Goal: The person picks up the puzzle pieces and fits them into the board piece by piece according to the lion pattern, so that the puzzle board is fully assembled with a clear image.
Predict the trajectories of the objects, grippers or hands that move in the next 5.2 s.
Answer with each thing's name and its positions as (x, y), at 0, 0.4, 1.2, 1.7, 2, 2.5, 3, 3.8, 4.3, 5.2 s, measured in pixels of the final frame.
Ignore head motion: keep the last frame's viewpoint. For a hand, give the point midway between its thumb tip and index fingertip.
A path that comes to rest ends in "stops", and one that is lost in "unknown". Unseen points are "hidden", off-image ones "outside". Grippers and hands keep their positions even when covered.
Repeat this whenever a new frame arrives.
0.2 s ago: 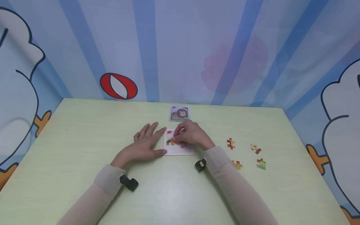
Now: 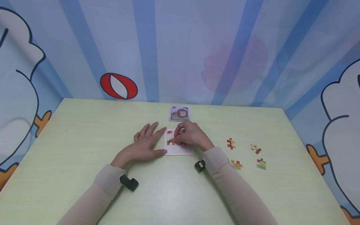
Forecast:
right hand: (175, 137) (174, 137) (181, 132) (191, 132) (200, 131) (212, 133) (224, 136) (226, 140) (225, 140) (224, 135)

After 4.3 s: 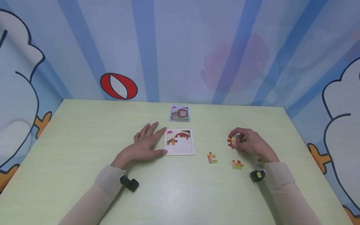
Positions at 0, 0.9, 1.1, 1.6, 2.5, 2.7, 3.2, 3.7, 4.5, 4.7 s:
puzzle piece with red lion mane: (232, 142) (228, 139) (226, 137) (218, 133) (199, 134) (195, 135) (186, 138) (180, 140) stops
right hand: (226, 139) (224, 134) (222, 133) (215, 130) (197, 129) (193, 130) (185, 133) (180, 135) stops

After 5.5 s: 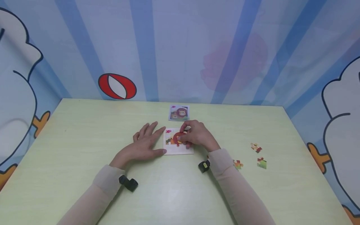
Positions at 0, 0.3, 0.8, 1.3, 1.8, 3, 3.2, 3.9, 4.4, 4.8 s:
right hand: (179, 135) (179, 134) (184, 132) (197, 132) (208, 132) (228, 134) (231, 134) (242, 135) (246, 137) (248, 140)

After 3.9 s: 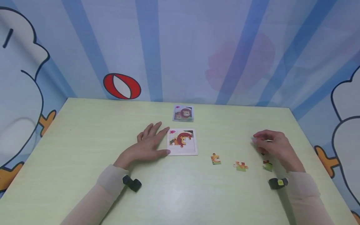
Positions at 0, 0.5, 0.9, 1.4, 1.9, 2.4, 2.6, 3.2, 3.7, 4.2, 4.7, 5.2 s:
puzzle piece with yellow lion face: (262, 150) (262, 150) (261, 150) (261, 149) (256, 146) (250, 144) (248, 144) (239, 141) (230, 140) (221, 140) (214, 140) (208, 137)
right hand: (246, 136) (251, 139) (253, 142) (252, 145) (248, 142) (244, 140) (241, 139) (235, 138) (227, 136) (220, 137) (216, 137) (209, 134)

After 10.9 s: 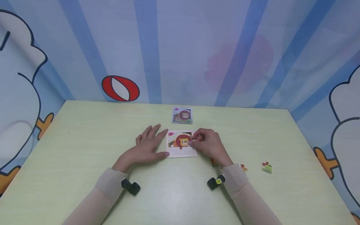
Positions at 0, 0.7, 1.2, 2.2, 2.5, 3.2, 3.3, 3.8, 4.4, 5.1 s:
puzzle piece with orange cub body and grass: (214, 162) (214, 162) (214, 162) (216, 161) (215, 161) (211, 154) (209, 152) (201, 149) (186, 145) (178, 146)
right hand: (190, 139) (192, 139) (202, 141) (211, 156) (211, 156) (207, 148) (206, 146) (197, 142) (186, 139) (177, 139)

